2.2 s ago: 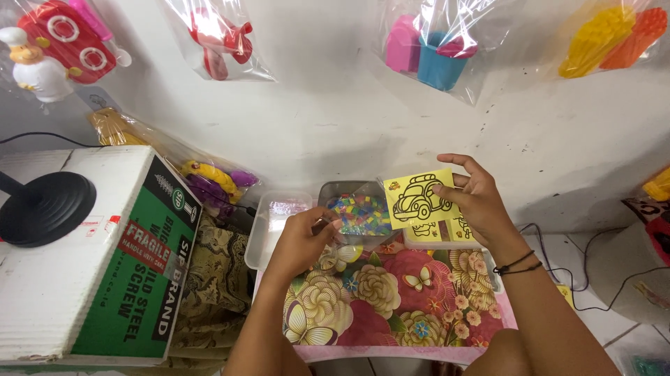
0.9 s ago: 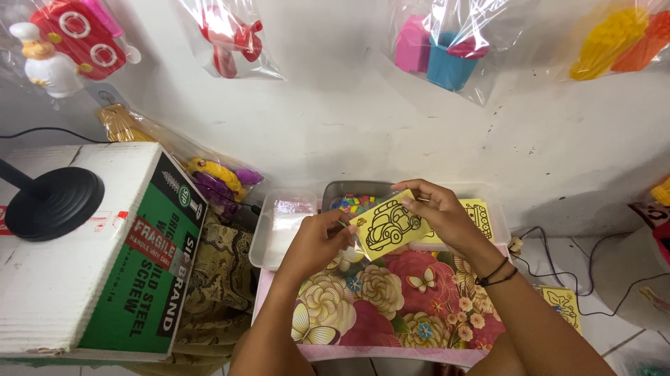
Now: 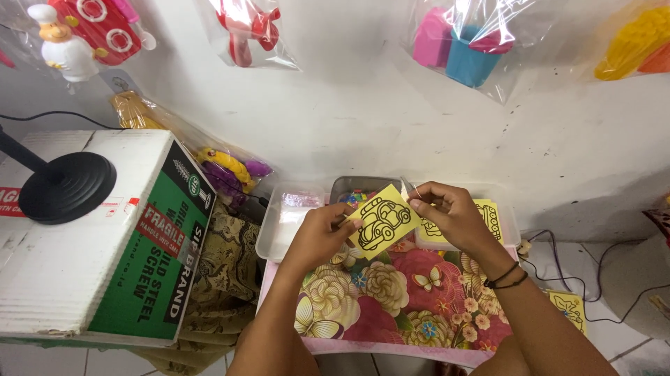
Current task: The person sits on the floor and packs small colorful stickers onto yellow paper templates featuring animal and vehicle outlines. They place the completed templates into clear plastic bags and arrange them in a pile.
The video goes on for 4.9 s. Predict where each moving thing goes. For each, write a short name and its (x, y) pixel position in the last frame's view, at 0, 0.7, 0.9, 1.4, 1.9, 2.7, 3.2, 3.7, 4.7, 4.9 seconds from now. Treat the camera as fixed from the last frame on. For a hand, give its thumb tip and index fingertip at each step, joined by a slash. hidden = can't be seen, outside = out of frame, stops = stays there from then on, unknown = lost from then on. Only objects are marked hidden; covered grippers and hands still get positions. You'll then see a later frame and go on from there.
yellow card with car outline: (383, 221) (366, 238) (362, 236) (343, 219) (341, 216) (346, 220) (345, 223) (349, 235) (359, 246) (360, 248)
clear plastic bag: (385, 218) (376, 229) (374, 229) (352, 210) (350, 208) (357, 213) (357, 215) (365, 226) (372, 240) (374, 241)
left hand: (352, 224)/(358, 220) (355, 227)/(359, 223) (352, 226)/(355, 220) (330, 211)/(330, 210) (332, 212)/(332, 206) (337, 218)/(336, 212) (335, 223)/(336, 214) (345, 227)/(343, 220) (352, 231)/(353, 231) (355, 229)/(354, 232)
right hand: (414, 204)/(406, 201) (400, 222)/(391, 217) (397, 221)/(391, 224) (400, 224)/(398, 216) (390, 246)/(401, 238) (401, 239)/(400, 241) (394, 235)/(405, 227) (418, 213)/(410, 190) (397, 220)/(392, 185) (393, 221)/(391, 184)

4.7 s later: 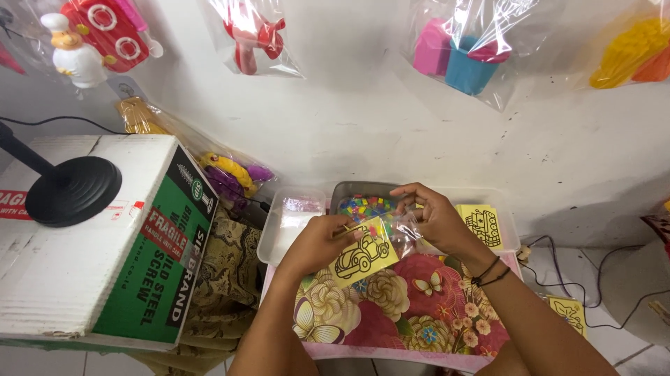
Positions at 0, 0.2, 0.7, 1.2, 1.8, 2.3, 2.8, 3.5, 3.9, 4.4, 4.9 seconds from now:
yellow card with car outline: (361, 252) (362, 253) (361, 254) (366, 261) (368, 258) (371, 261) (369, 263) (373, 263) (372, 260) (371, 264) (368, 264)
clear plastic bag: (375, 245) (376, 247) (373, 248) (379, 253) (382, 253) (384, 256) stops
bunch of small colorful stickers: hidden (374, 228) (366, 234) (372, 244) (373, 244) (375, 249) (383, 252) stops
left hand: (355, 236)/(356, 236) (358, 235)/(356, 237) (358, 236)/(355, 239) (368, 243)/(364, 247) (369, 240)/(364, 245) (368, 251)/(367, 247) (364, 252)/(364, 249) stops
right hand: (399, 226)/(395, 191) (395, 226)/(393, 190) (387, 234)/(388, 191) (391, 245)/(386, 235) (385, 242)/(390, 234) (387, 239)/(389, 233) (381, 247)/(382, 239) (383, 247)/(381, 240) (381, 252)/(376, 238) (379, 243)/(376, 234) (381, 245)/(378, 236)

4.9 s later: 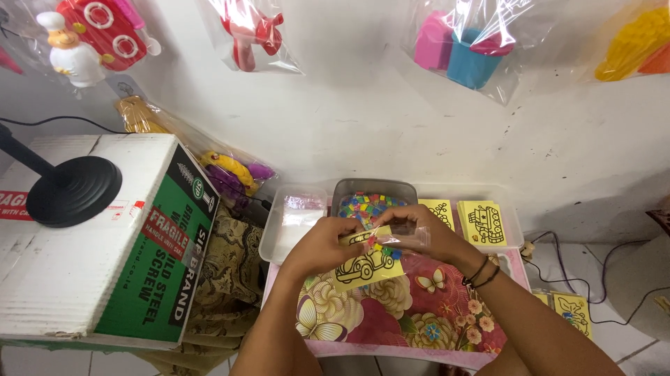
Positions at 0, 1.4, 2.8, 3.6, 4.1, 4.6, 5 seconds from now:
yellow card with car outline: (367, 260) (371, 256) (375, 263) (375, 246) (379, 233) (380, 240) (380, 238)
clear plastic bag: (381, 255) (384, 250) (388, 256) (392, 242) (395, 231) (397, 239) (397, 237)
bunch of small colorful stickers: (383, 251) (375, 244) (377, 238) (370, 231) (371, 220) stops
left hand: (362, 249)/(361, 247) (365, 250)/(362, 247) (373, 252)/(364, 251) (359, 238)/(364, 219) (361, 226)/(361, 221) (363, 230)/(364, 224) (365, 233)/(366, 224)
right hand: (380, 241)/(377, 232) (389, 249)/(377, 222) (377, 242)/(384, 235) (388, 229)/(386, 226) (384, 221)/(395, 222) (380, 233)/(378, 220) (382, 225)/(386, 230)

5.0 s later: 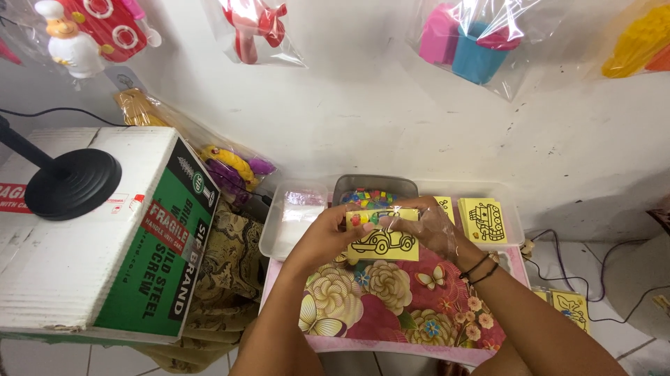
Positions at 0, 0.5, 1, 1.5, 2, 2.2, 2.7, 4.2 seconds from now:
yellow card with car outline: (382, 235) (382, 233) (382, 233) (377, 226) (334, 188) (339, 193) (344, 195) (346, 197)
clear plastic bag: (399, 234) (398, 232) (397, 232) (392, 224) (346, 180) (351, 185) (356, 189) (359, 191)
bunch of small colorful stickers: (371, 219) (372, 218) (370, 217) (364, 209) (315, 179) (320, 183) (325, 183) (329, 185)
left hand: (367, 229)/(368, 221) (367, 225)/(367, 218) (365, 228)/(366, 221) (359, 220)/(360, 217) (314, 184)/(314, 188) (323, 187)/(322, 192) (324, 189)/(325, 195) (326, 193)/(327, 197)
right hand: (384, 221)/(388, 227) (385, 220)/(387, 220) (383, 224)/(386, 224) (387, 202)/(394, 218) (378, 236)/(376, 224) (364, 258)/(346, 239) (355, 264)/(345, 257) (353, 253)/(349, 255)

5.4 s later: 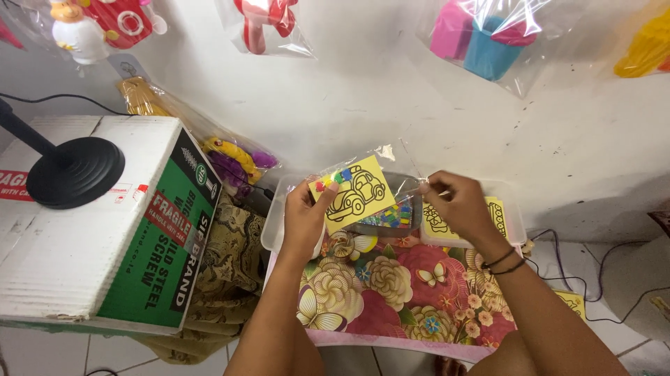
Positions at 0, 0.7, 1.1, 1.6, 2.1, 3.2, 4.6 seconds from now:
yellow card with car outline: (352, 193) (373, 211) (383, 219) (380, 216) (372, 211) (374, 213) (408, 223)
clear plastic bag: (366, 187) (390, 207) (400, 216) (400, 213) (391, 208) (392, 210) (410, 210)
bunch of small colorful stickers: (334, 180) (356, 193) (367, 199) (366, 197) (358, 193) (360, 194) (406, 245)
left hand: (334, 187)/(333, 192) (356, 198)/(355, 197) (363, 203)/(361, 195) (378, 221)/(363, 194) (371, 218)/(357, 192) (376, 219)/(360, 193) (381, 218)/(369, 187)
right hand: (424, 190)/(421, 189) (436, 200)/(432, 195) (425, 214)/(421, 207) (420, 216)/(416, 206) (418, 217)/(414, 211) (413, 217)/(396, 219) (429, 202)/(444, 148)

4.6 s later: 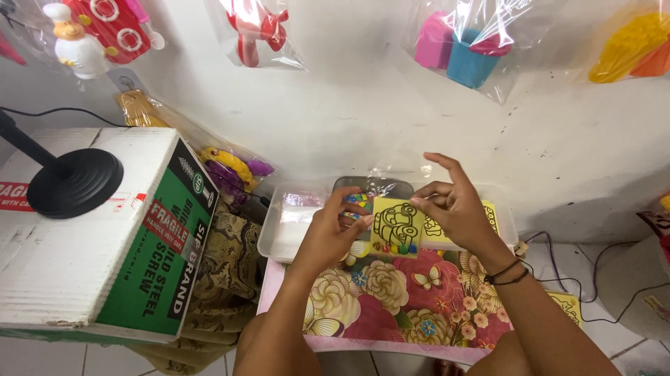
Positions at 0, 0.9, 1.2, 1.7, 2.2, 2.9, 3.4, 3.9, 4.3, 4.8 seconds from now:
yellow card with car outline: (397, 226) (384, 225) (384, 220) (390, 227) (391, 234) (383, 230) (384, 236) (374, 231) (388, 228) (430, 209)
clear plastic bag: (398, 213) (384, 221) (384, 219) (390, 226) (390, 234) (382, 230) (382, 236) (373, 231) (387, 228) (430, 209)
bunch of small colorful stickers: (395, 248) (385, 246) (384, 234) (395, 248) (397, 256) (388, 252) (387, 258) (377, 251) (394, 250) (434, 232)
left hand: (370, 222)/(358, 192) (357, 208)/(358, 196) (357, 209)/(358, 204) (358, 201)/(359, 205) (363, 217)/(360, 191) (359, 213)/(358, 196) (358, 210)/(358, 216) (352, 204)/(353, 211) (358, 206)/(355, 209) (347, 201)/(350, 204)
right hand: (416, 205)/(429, 152) (405, 210)/(399, 191) (410, 205)/(403, 197) (413, 200)/(412, 208) (410, 200)/(411, 213) (404, 212)/(405, 169) (399, 210)/(390, 192) (393, 217)/(398, 173) (404, 216)/(407, 169) (446, 199)/(454, 167)

